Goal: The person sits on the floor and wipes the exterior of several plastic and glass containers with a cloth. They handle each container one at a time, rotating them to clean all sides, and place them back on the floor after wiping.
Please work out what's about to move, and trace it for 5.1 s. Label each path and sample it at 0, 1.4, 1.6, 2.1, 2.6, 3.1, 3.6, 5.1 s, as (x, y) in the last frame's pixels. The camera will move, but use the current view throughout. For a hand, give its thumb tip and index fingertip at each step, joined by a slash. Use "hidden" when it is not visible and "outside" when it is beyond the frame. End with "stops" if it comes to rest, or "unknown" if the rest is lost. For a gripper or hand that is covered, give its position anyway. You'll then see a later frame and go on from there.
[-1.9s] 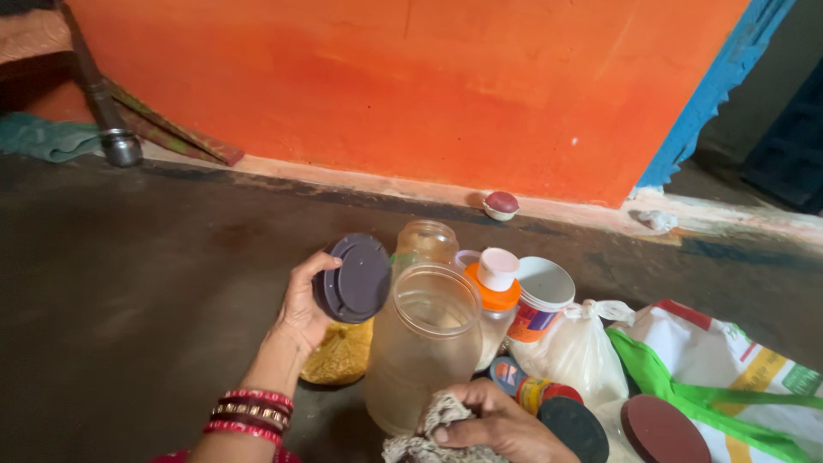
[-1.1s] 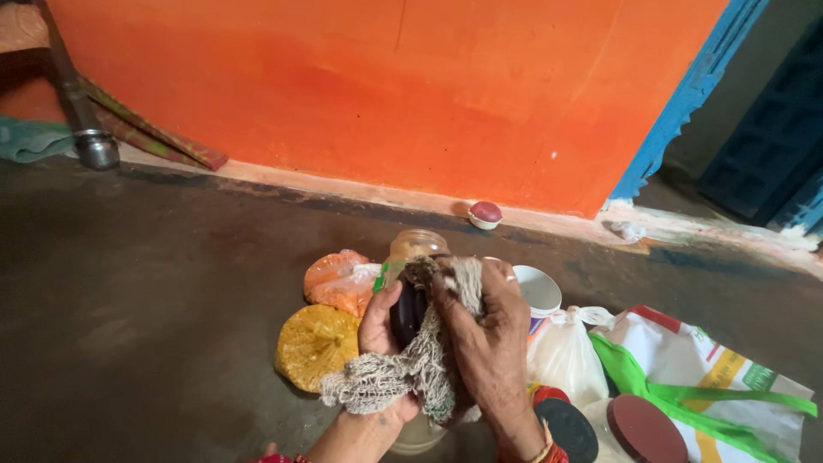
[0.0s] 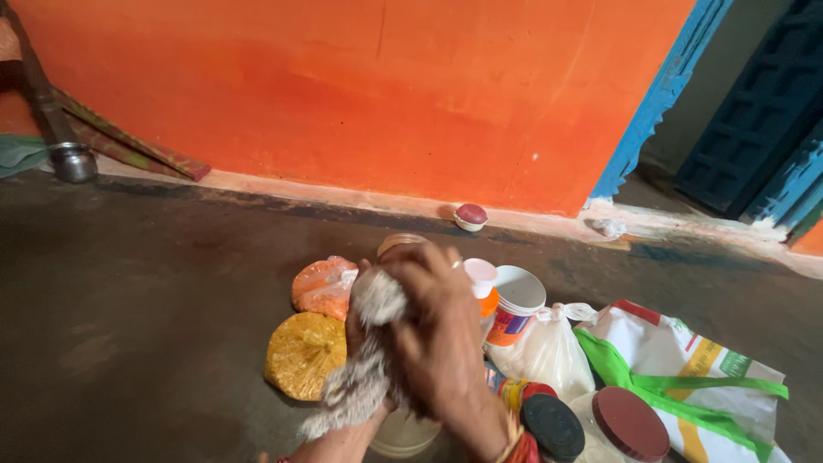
dark purple plastic jar lid: (383, 322) (379, 247) (387, 249) (385, 261) (406, 277) (414, 278) (410, 279) (430, 294)
gray mesh cleaning cloth: (366, 350) (396, 275) (378, 310) (389, 316) (410, 317) (432, 308) (424, 322) (460, 323)
left hand: (359, 281)/(397, 267) (358, 215)/(399, 217) (352, 216)/(396, 221) (352, 216)/(403, 226) (383, 233)/(418, 230) (400, 245)/(442, 243) (386, 245)/(423, 241) (408, 254)/(442, 257)
right hand: (411, 327)/(392, 280) (421, 231)/(414, 200) (401, 303)/(390, 268) (413, 308)/(402, 271) (432, 309)/(421, 270) (440, 253)/(440, 232) (449, 326)/(441, 287) (467, 280)/(468, 252)

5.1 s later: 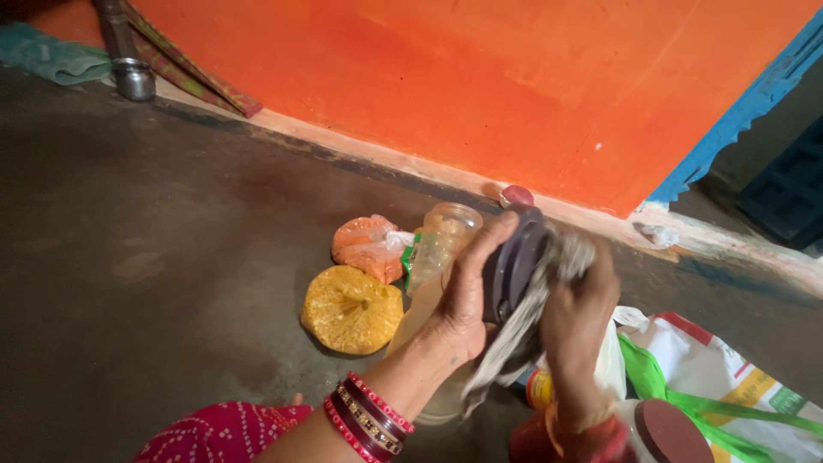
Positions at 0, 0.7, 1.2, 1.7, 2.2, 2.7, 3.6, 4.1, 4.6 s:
dark purple plastic jar lid: (516, 266) (512, 273) (524, 279) (576, 266) (521, 235) (546, 286) (556, 288) (540, 294) (554, 295)
gray mesh cleaning cloth: (538, 302) (530, 310) (546, 314) (596, 349) (585, 340) (559, 300) (558, 330) (559, 312) (564, 309)
left hand: (501, 219)/(534, 229) (500, 227)/(534, 240) (507, 234)/(550, 242) (515, 231)/(519, 236) (496, 214)/(544, 226) (537, 257)/(568, 271) (544, 257)/(585, 278) (543, 262)/(585, 286) (553, 260)/(577, 273)
right hand: (554, 259)/(562, 229) (541, 297)/(550, 269) (576, 239)/(578, 256) (616, 293)/(635, 286) (612, 287)/(620, 271) (564, 293)/(578, 257) (562, 316)/(566, 290) (570, 303)/(579, 271) (582, 298)/(596, 267)

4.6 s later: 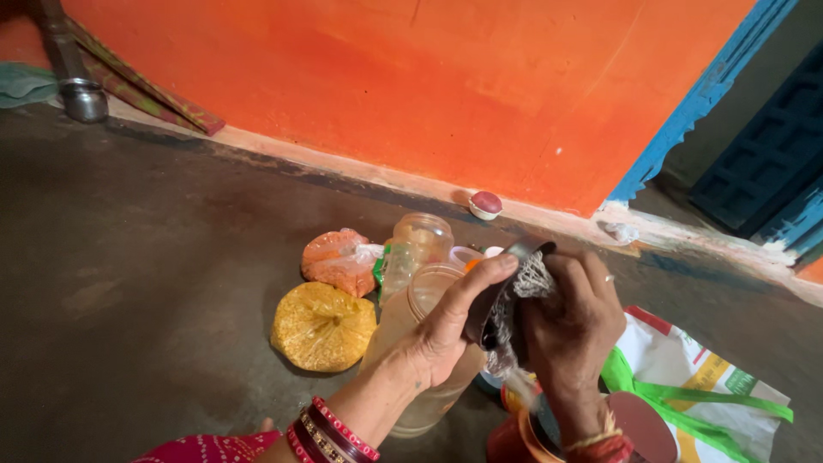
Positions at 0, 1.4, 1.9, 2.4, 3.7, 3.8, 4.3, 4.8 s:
dark purple plastic jar lid: (507, 293) (516, 292) (509, 292) (503, 296) (504, 283) (502, 286) (528, 297) (522, 303)
gray mesh cleaning cloth: (517, 306) (523, 305) (520, 333) (507, 319) (487, 346) (494, 331) (535, 327) (509, 394)
left hand: (501, 259)/(527, 270) (506, 264)/(534, 277) (497, 282)/(532, 286) (499, 267)/(529, 287) (475, 258)/(508, 269) (482, 256)/(512, 274) (529, 289)/(551, 280) (515, 300)/(544, 277)
right hand: (533, 294)/(543, 263) (523, 304)/(540, 283) (555, 280)/(557, 258) (514, 319)/(526, 286) (491, 336)/(487, 297) (493, 340)/(492, 307) (523, 318)/(536, 292) (540, 326)/(513, 312)

